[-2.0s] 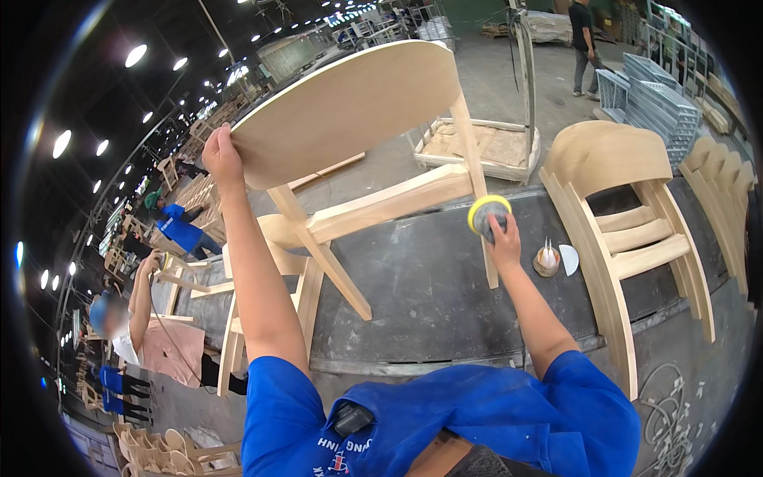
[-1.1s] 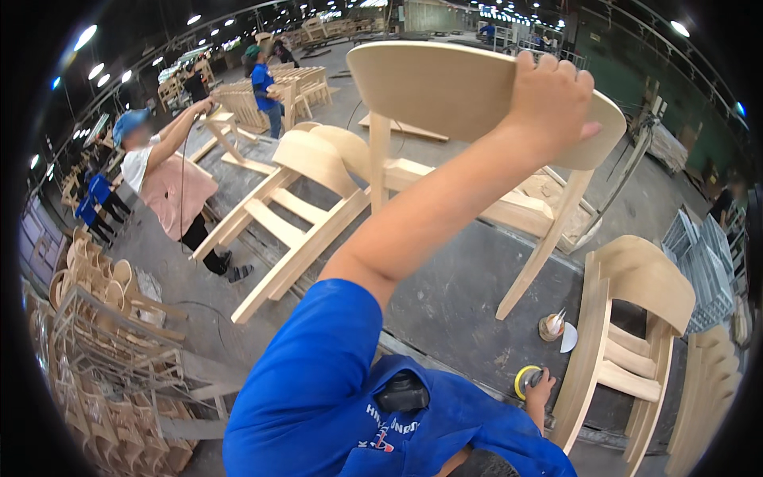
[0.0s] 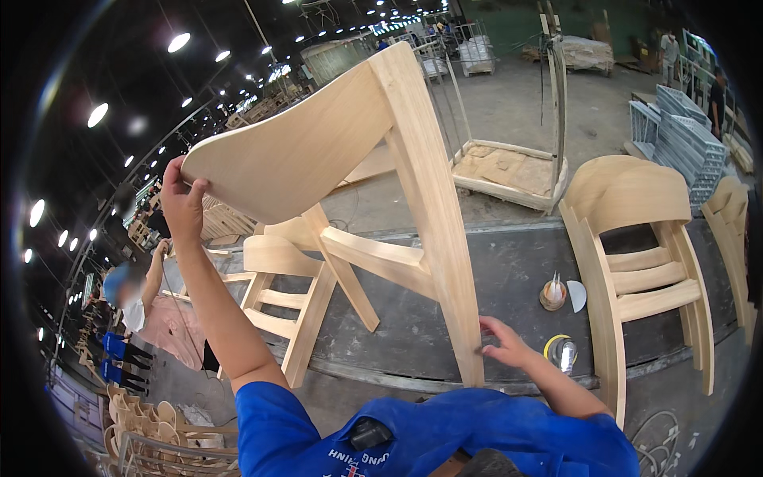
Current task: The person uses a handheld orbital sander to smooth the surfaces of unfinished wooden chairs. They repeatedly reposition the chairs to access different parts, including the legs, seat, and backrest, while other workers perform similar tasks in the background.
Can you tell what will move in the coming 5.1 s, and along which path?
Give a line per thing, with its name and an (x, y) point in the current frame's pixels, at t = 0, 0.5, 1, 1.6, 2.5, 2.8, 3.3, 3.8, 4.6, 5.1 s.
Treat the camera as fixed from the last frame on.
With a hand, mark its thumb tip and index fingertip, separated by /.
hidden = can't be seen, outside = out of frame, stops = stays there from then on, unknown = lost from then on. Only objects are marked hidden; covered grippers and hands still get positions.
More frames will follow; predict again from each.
wooden chair back frame: (379, 259) (352, 257) (312, 243) (291, 285) (276, 344) (312, 315) (376, 279) (353, 278) (331, 259) (326, 254)
left hand: (205, 178)/(191, 160) (167, 186)/(163, 176) (209, 200)/(182, 194) (214, 304)/(191, 275) (194, 395)/(189, 375) (219, 350)/(233, 320) (259, 300)/(280, 281) (273, 260)/(281, 266) (288, 183)/(285, 157) (279, 199)/(276, 168)
right hand: (479, 351)/(477, 317) (426, 338)/(427, 305) (358, 343)/(370, 302) (358, 350)/(354, 323) (396, 224)/(387, 217) (490, 203)/(481, 155) (421, 193)/(433, 143) (426, 302)/(429, 253) (393, 315)/(409, 262) (396, 334)/(407, 269)

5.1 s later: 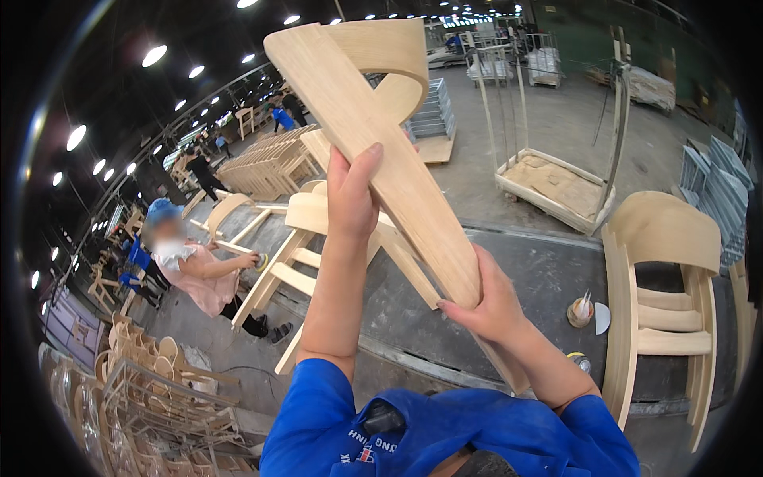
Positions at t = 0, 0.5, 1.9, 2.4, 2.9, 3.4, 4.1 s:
wooden chair back frame: (403, 209) (393, 217) (382, 211) (376, 221) (378, 217) (336, 228) (428, 236)
left hand: (375, 145)/(372, 119) (367, 131)/(365, 108) (303, 155)/(332, 143) (260, 224)/(257, 221) (405, 216)/(400, 209) (349, 234)/(343, 228) (414, 260)/(396, 254)
right hand: (446, 303)/(469, 243) (448, 323)/(469, 257) (418, 273)/(430, 217) (491, 76)/(494, 38) (567, 107)/(574, 81) (602, 209)/(596, 204) (530, 287)/(528, 292)

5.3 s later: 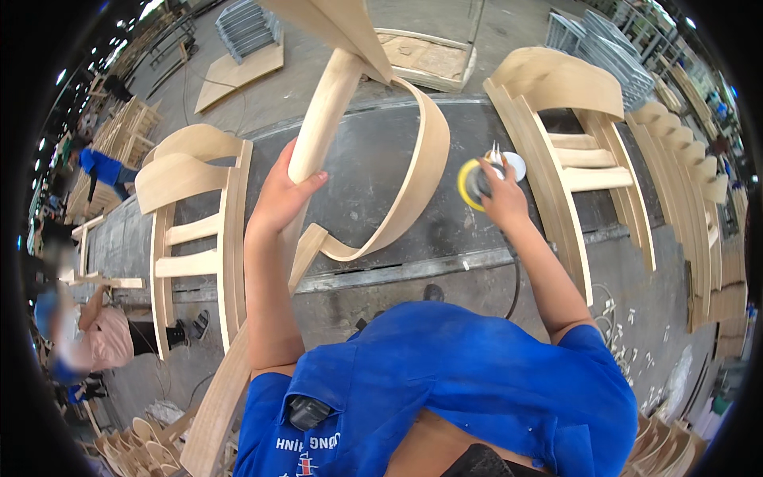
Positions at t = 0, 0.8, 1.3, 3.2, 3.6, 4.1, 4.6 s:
wooden chair back frame: (320, 131) (310, 150) (312, 156) (324, 148) (324, 147) (324, 145) (327, 136)
orbital sander with yellow pad: (478, 185) (425, 143) (427, 133) (422, 165) (427, 143) (431, 133) (426, 137)
left hand: (326, 175)/(308, 138) (314, 209)/(300, 168) (317, 213)/(303, 168) (326, 198)/(309, 154) (329, 192)/(313, 148) (327, 189)/(311, 147) (332, 182)/(317, 140)
right hand: (490, 200)/(483, 162) (417, 160)/(388, 137) (433, 148)/(396, 125) (439, 171)/(401, 155) (441, 158)/(404, 132) (446, 146)/(411, 120) (440, 146)/(402, 129)

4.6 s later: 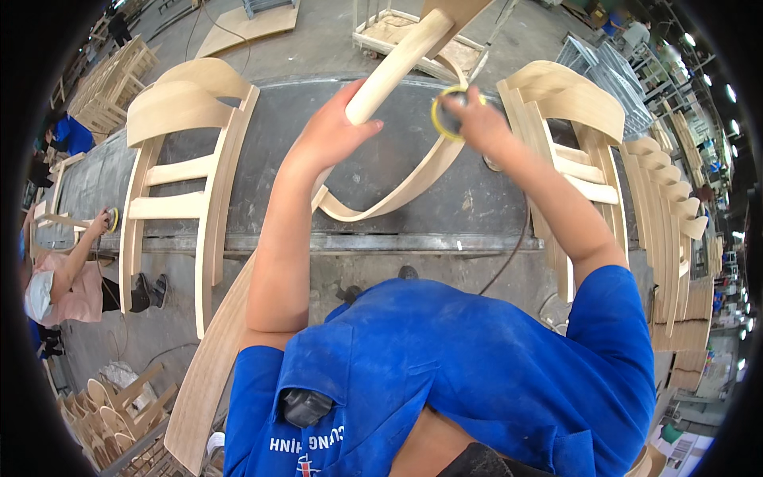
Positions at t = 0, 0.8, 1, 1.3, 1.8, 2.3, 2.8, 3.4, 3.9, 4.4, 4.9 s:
wooden chair back frame: (384, 81) (384, 82) (383, 82) (385, 74) (381, 69) (331, 102) (307, 109) (277, 150) (341, 10) (444, 76) (479, 122)
orbital sander with yellow pad: (457, 113) (399, 182) (382, 203) (359, 216) (475, 208) (502, 214) stops
left hand: (380, 125)/(368, 83) (388, 118)/(373, 78) (389, 114)/(376, 76) (381, 118)/(370, 77) (373, 119)/(361, 78) (337, 127)/(323, 103) (314, 147)/(301, 126) (302, 175)/(278, 160) (361, 51)/(330, 34) (416, 50)/(422, 54) (412, 14)/(459, 20)
right hand: (469, 124)/(437, 100) (410, 190)/(377, 179) (387, 215)/(356, 204) (359, 238)/(333, 230) (478, 226)/(470, 186) (493, 222)/(498, 198) (489, 210)/(499, 192) (434, 154)/(416, 157) (642, 213)/(654, 187) (694, 253)/(716, 183) unknown

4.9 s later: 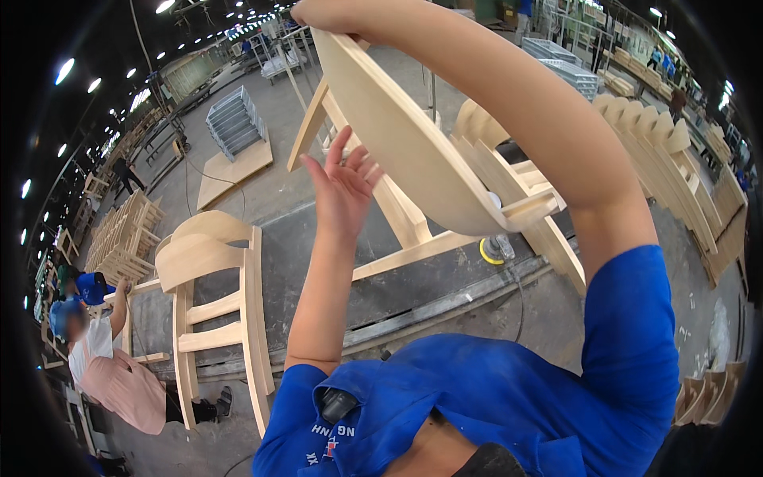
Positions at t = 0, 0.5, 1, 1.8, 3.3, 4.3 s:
wooden chair back frame: (393, 197) (356, 181) (298, 160) (254, 184) (251, 180) (235, 266)
left hand: (305, 155)/(347, 132) (256, 131)/(278, 123) (223, 146)/(253, 138) (243, 157)/(262, 146) (351, 135)/(348, 131) (240, 274)/(245, 271)
right hand: (289, 25)/(291, 18) (300, 147)/(296, 149) (438, 223)/(365, 178) (495, 223)/(424, 191) (411, 93)/(421, 65) (398, 75)/(390, 67)

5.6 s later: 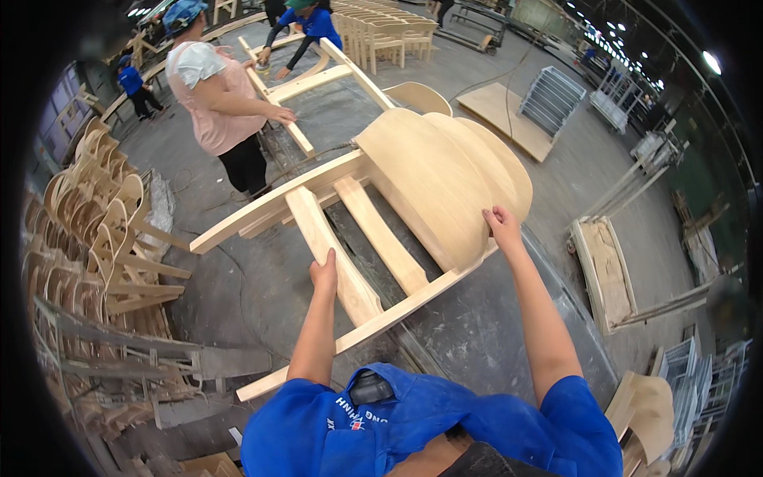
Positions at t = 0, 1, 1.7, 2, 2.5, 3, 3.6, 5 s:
wooden chair back frame: (334, 256) (388, 285) (557, 416) (630, 458) stops
wooden chair back frame: outside outside outside outside outside outside outside (643, 387)
left hand: (331, 250)/(326, 258) (346, 242)/(330, 247) (479, 261)/(464, 237) (519, 305)/(518, 283) (531, 323)/(536, 304) (525, 339)/(533, 319) (570, 343)/(580, 322) (714, 322)/(721, 294)
right hand: (484, 210)/(484, 217) (532, 368)/(536, 361) (574, 460)/(571, 455) outside outside outside/(582, 476) outside (580, 419)/(592, 418)

